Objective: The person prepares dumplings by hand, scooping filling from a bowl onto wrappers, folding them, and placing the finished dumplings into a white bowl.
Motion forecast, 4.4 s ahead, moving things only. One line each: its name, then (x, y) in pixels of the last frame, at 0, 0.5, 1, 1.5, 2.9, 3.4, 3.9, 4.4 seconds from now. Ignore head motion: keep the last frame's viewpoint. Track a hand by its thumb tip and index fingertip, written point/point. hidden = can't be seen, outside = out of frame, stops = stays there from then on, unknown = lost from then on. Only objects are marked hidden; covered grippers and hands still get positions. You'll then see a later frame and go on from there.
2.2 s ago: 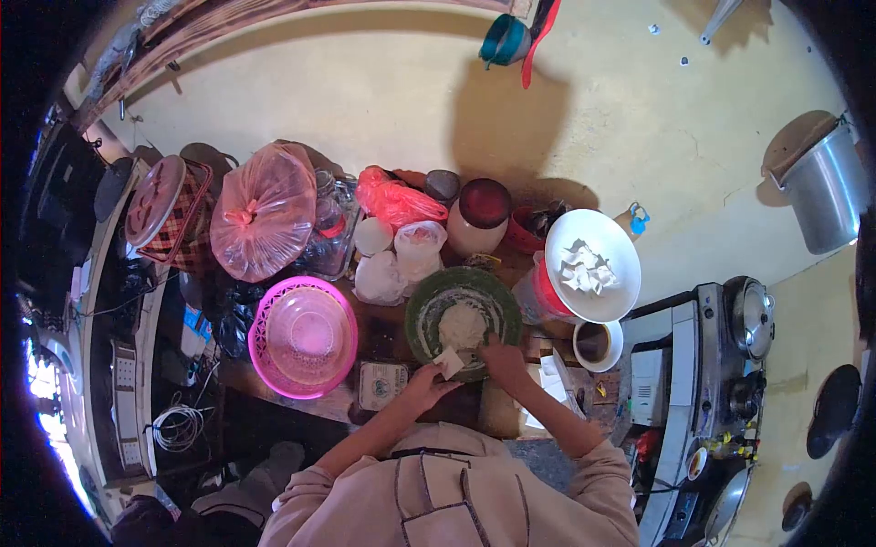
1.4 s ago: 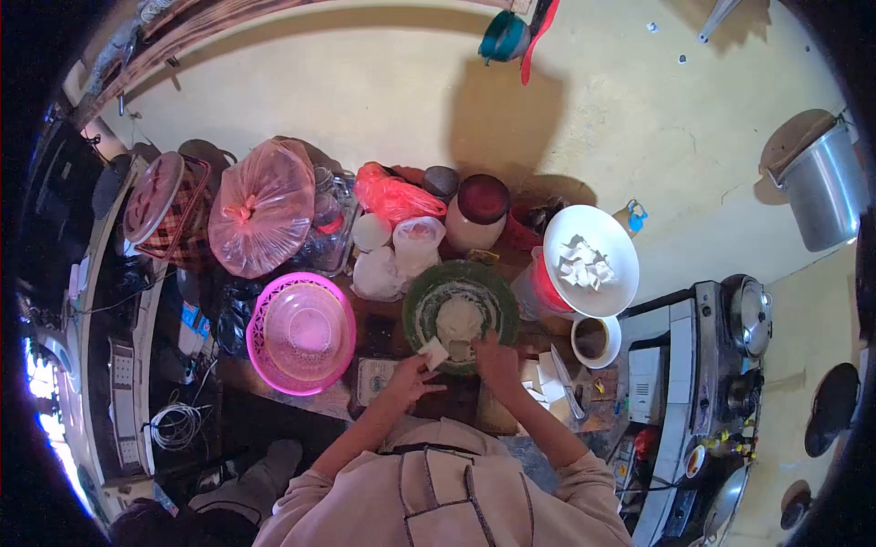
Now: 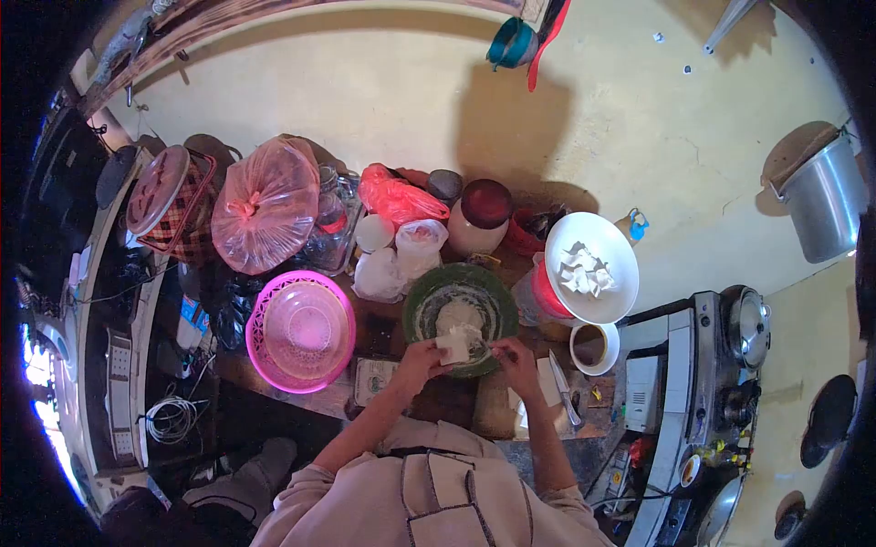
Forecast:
metal spoon: (483, 342) (487, 350) (500, 353) (494, 334) (508, 325) stops
square dumpling wrapper: (452, 349) (465, 344) (453, 348) (455, 357) (460, 347) (467, 336) (468, 338) (464, 344)
left hand: (444, 347)/(449, 344) (451, 339)/(463, 339) (443, 343)/(455, 342) (447, 356)/(461, 345) (454, 353)/(457, 326) (451, 350)/(452, 338) stops
right hand: (495, 351)/(493, 346) (499, 360)/(496, 355) (516, 364)/(513, 360) (491, 354)/(490, 343) (475, 352)/(482, 334) (477, 342)/(482, 332) (476, 344)/(481, 333) (468, 356)/(475, 336)

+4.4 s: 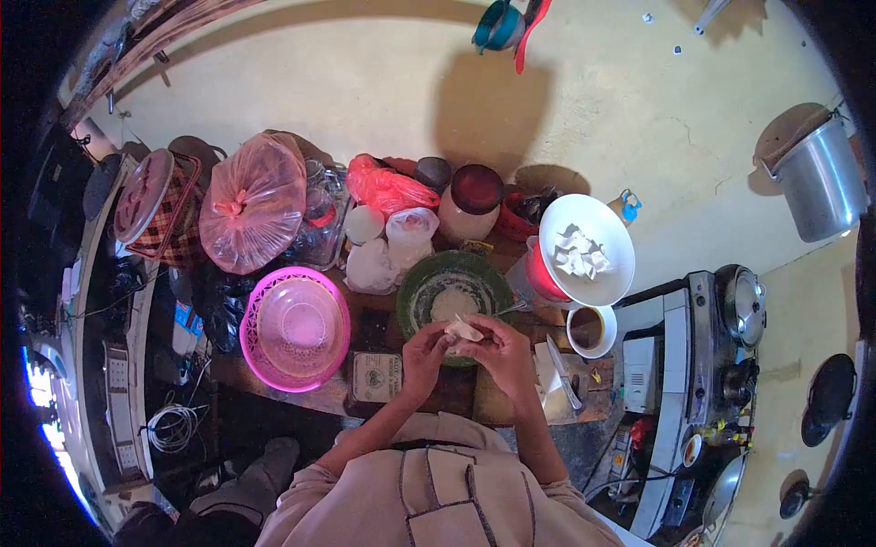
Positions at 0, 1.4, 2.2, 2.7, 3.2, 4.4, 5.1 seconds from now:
square dumpling wrapper: (461, 332) (455, 333) (462, 334) (565, 301) (590, 272) hidden hidden
left hand: (450, 339)/(451, 328) (451, 341)/(453, 324) (450, 338)/(451, 328) (407, 348)/(411, 345) (371, 364)/(377, 364) (375, 379)/(380, 377) (381, 376)/(385, 375)
right hand: (466, 345)/(472, 324) (465, 343)/(472, 330) (472, 342)/(480, 328) (562, 316)/(568, 295) (598, 278)/(599, 263) (520, 396)/(531, 373) (531, 412)/(543, 392)

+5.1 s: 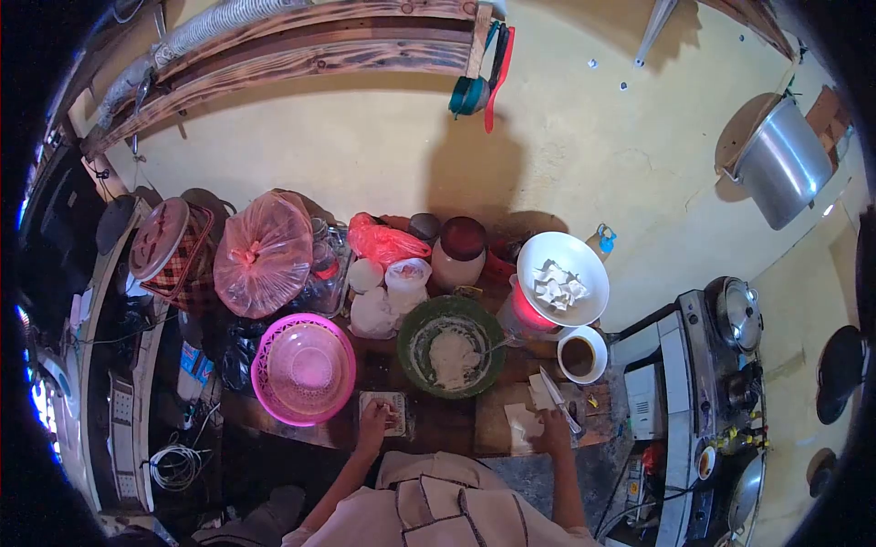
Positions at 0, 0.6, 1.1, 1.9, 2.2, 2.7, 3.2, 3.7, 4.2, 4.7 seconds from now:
metal spoon: (495, 346) (495, 346) (495, 346) (478, 365) (469, 362) (455, 357) (470, 371) (472, 370) (467, 376) (459, 377)
square dumpling wrapper: (531, 427) (531, 427) (460, 408) (410, 364) (409, 363) (409, 365) (410, 365) (407, 364) (414, 369) (414, 369)
left hand: (385, 407)/(389, 406) (387, 404)/(390, 404) (453, 408)/(452, 400) (407, 366)/(410, 364) (407, 364)/(410, 365) (408, 365)/(411, 368) (409, 364)/(412, 367) (404, 371)/(398, 366) (408, 371)/(406, 375) (409, 371)/(408, 376)
right hand: (530, 437)/(540, 416) (535, 437)/(543, 423) (470, 402)/(473, 399) (482, 353)/(481, 353) (468, 375)/(470, 372) (457, 366)/(454, 363) (476, 380)/(475, 378) (483, 365)/(482, 363) (478, 378)/(476, 375) (470, 379)/(467, 374)

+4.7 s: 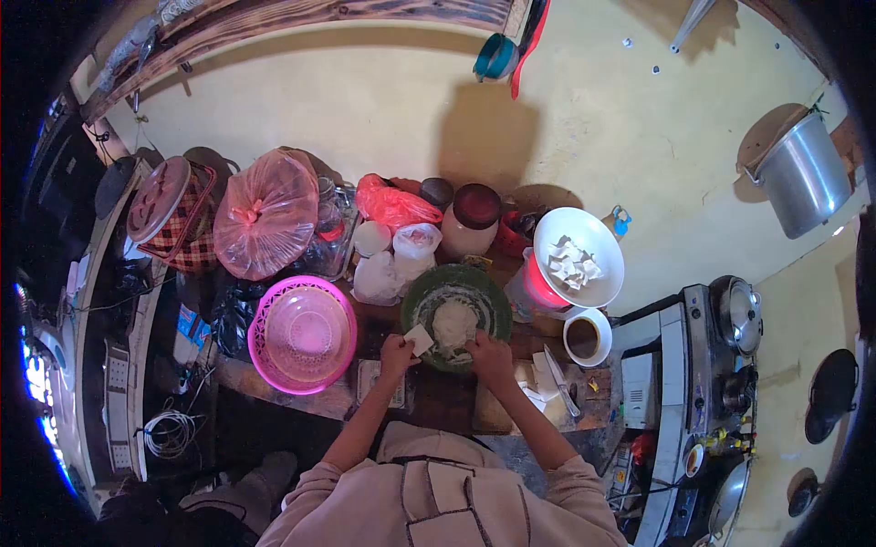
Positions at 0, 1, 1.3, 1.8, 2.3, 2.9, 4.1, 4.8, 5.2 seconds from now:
metal spoon: (464, 350) (445, 355) (445, 357) (471, 355) (483, 344) (484, 352) (514, 348) (490, 345) (489, 338)
square dumpling wrapper: (418, 339) (418, 338) (416, 336) (414, 332) (460, 338) (456, 344) (439, 337) (450, 340) (456, 340)
left hand: (412, 341)/(411, 346) (411, 339)/(416, 341) (410, 339)/(415, 340) (411, 335)/(412, 339) (447, 335)/(452, 333) (441, 335)/(458, 334) (427, 327)/(443, 327) (438, 327)/(457, 330) (451, 337)/(466, 328)
right hand: (475, 353)/(473, 348) (454, 363)/(455, 360) (454, 365)/(456, 363) (480, 353)/(483, 349) (489, 354)/(492, 353) (495, 362)/(497, 360) (535, 365)/(535, 358) (467, 361)/(460, 357) (472, 342)/(477, 337)

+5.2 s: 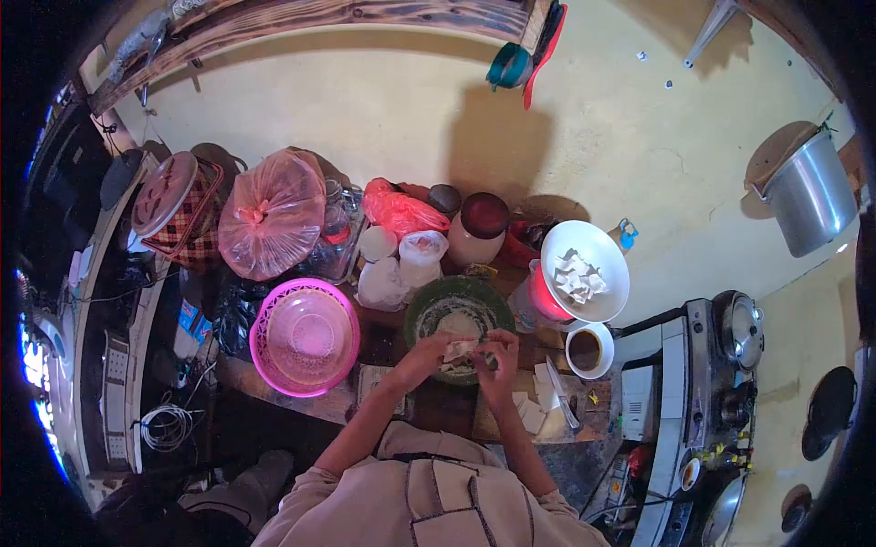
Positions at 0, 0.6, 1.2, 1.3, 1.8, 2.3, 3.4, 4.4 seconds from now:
square dumpling wrapper: (460, 350) (460, 353) (469, 346) (471, 346) (473, 348) (476, 348) stops

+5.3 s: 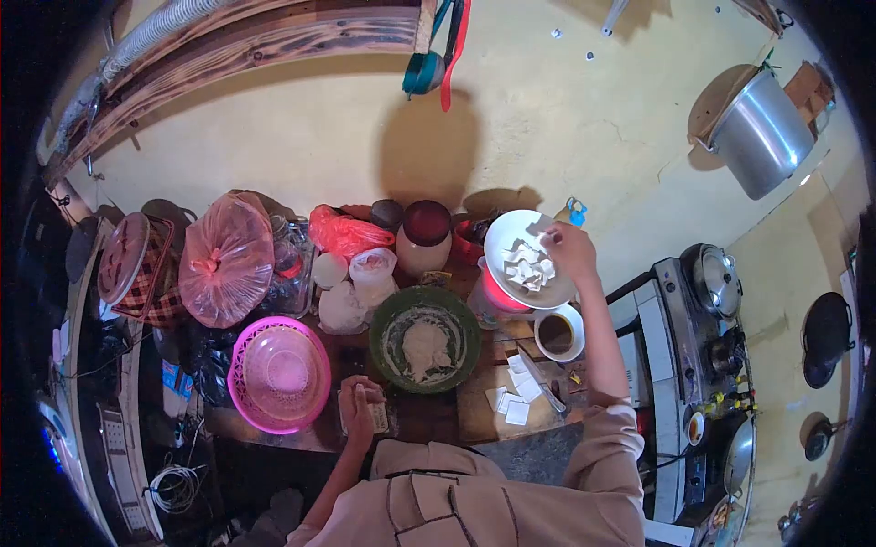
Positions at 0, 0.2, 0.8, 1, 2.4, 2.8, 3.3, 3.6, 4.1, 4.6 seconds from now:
square dumpling wrapper: (517, 413) (517, 413) (517, 413) (516, 410) (378, 360) (379, 359) (382, 359) (382, 360) (400, 363) (420, 353)
left hand: (360, 386)/(365, 380) (353, 389)/(358, 383) (357, 385)/(363, 379) (361, 389)/(366, 382) (376, 363)/(384, 364) (378, 364)/(385, 363) (379, 362)/(387, 364) (381, 364)/(388, 367) (397, 368)/(400, 367) (406, 359)/(415, 352)
right hand: (547, 240)/(552, 234) (543, 243)/(552, 235) (526, 392)/(529, 382) (516, 423)/(527, 403) (457, 352)/(461, 355) (439, 368)/(438, 367) (438, 377)/(439, 377) (431, 376)/(435, 377) (461, 356)/(460, 353) (465, 358)/(460, 351)

